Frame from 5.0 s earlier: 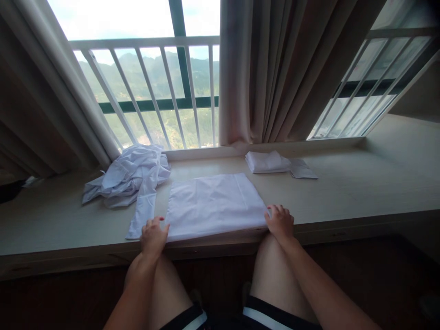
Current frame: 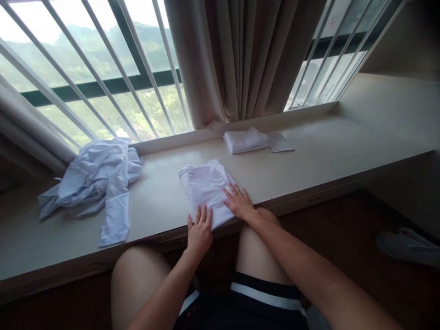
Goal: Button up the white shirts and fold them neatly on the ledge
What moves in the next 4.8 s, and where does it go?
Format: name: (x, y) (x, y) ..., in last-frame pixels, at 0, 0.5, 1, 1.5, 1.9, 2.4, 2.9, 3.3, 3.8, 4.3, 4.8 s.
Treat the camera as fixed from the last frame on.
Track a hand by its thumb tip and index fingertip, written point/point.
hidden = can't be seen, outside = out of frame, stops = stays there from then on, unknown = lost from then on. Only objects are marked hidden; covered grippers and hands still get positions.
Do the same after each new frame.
folded white shirt: (208, 192) (189, 202) (189, 204) (189, 203) (190, 205) (185, 201) (184, 209) (183, 222) (173, 215) (179, 205) (184, 199)
left hand: (204, 229)/(211, 208) (175, 237)/(182, 217) (185, 199)/(176, 189) (181, 181)/(175, 172) (183, 181)/(175, 173) (158, 217)/(173, 203) (160, 238)/(172, 227) (154, 246)/(163, 240) (139, 223)/(147, 224) (155, 198)/(159, 203) (173, 199)/(170, 190)
right hand: (224, 202)/(223, 189) (194, 202)/(196, 188) unknown

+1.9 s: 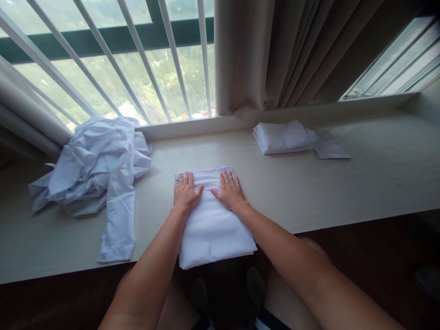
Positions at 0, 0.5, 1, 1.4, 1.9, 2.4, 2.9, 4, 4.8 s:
folded white shirt: (210, 218) (209, 221) (208, 235) (211, 263) (196, 251) (197, 220) (204, 213) (202, 194) (207, 219)
left hand: (202, 185)/(191, 172) (171, 237)/(191, 219) (174, 270)/(190, 254) (170, 298)/(181, 286) (148, 264)/(158, 257) (168, 209)/(172, 214) (193, 216)/(187, 201) (194, 189)/(189, 176) (198, 214)/(192, 198)
right hand: (212, 189)/(222, 173) (230, 250)/(219, 217) (247, 260)/(231, 250) (248, 290)/(237, 260) (238, 239)/(230, 236) (224, 195)/(224, 200) (226, 194)/(224, 198) (196, 195)/(201, 180) (201, 221)/(205, 202)

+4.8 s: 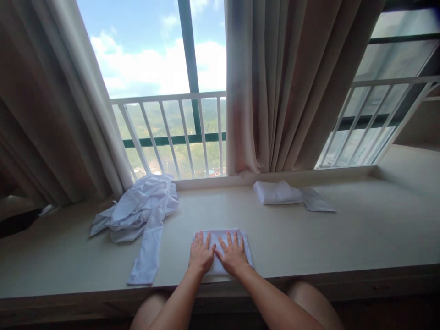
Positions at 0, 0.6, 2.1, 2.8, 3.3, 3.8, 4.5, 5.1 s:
folded white shirt: (219, 251) (225, 285) (222, 226) (220, 226) (222, 241) (227, 256) (233, 263) (242, 284)
left hand: (213, 246)/(209, 233) (219, 283)/(213, 261) (215, 224)/(211, 215) (216, 220)/(210, 212) (217, 235)/(211, 224) (219, 248)/(214, 236) (215, 276)/(208, 286) (218, 308)/(217, 320)
right hand: (215, 251)/(219, 237) (223, 290)/(224, 266) (216, 226)/(218, 218) (216, 223)/(218, 214) (217, 238)/(220, 227) (223, 253)/(225, 239) (232, 289)/(225, 293) (255, 291)/(244, 282)

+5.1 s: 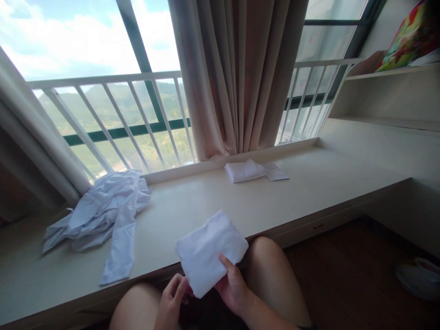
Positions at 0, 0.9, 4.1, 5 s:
folded white shirt: (210, 252) (244, 167) stops
white long-sleeved shirt: (112, 209) (112, 209) (155, 240) (204, 244)
left hand: (188, 277)/(190, 287) (197, 232)/(197, 226) unknown
right hand: (220, 254)/(213, 251) (244, 166)/(244, 164) (192, 267)/(192, 269) (271, 238)/(266, 233)

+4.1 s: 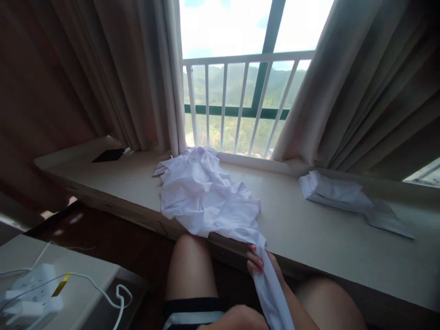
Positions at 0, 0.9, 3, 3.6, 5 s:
white long-sleeved shirt: (210, 204) (255, 235) (258, 237) (258, 247) (253, 215)
right hand: (256, 248)/(255, 249) (369, 289)/(359, 277) (328, 240)/(322, 235) (347, 246)/(347, 249) (423, 117)/(427, 128)

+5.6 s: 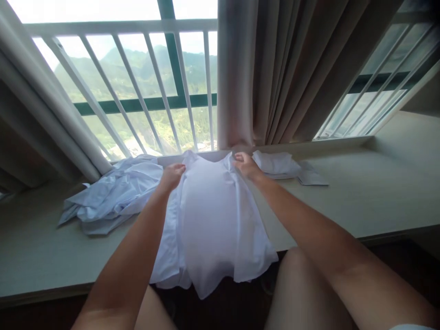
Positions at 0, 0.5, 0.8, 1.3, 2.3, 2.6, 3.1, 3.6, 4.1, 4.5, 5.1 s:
white long-sleeved shirt: (210, 220) (211, 225) (212, 229) (218, 237) (219, 229) (216, 230) (221, 227) (221, 225) stops
left hand: (186, 167)/(187, 167) (175, 236)/(171, 236) (169, 242)/(169, 244) (176, 255)/(176, 257) (194, 244)/(189, 246) (192, 243)/(189, 244) (225, 247)/(221, 245) (224, 242)/(221, 240) stops
right hand: (233, 162)/(234, 157) (258, 236)/(263, 233) (264, 238)/(269, 240) (267, 253)/(271, 250) (248, 242)/(257, 247) (246, 245)/(248, 244) (229, 248)/(230, 241) (225, 245)/(224, 240) (229, 242)/(224, 240) (226, 245)/(225, 243) (222, 247)/(225, 244)

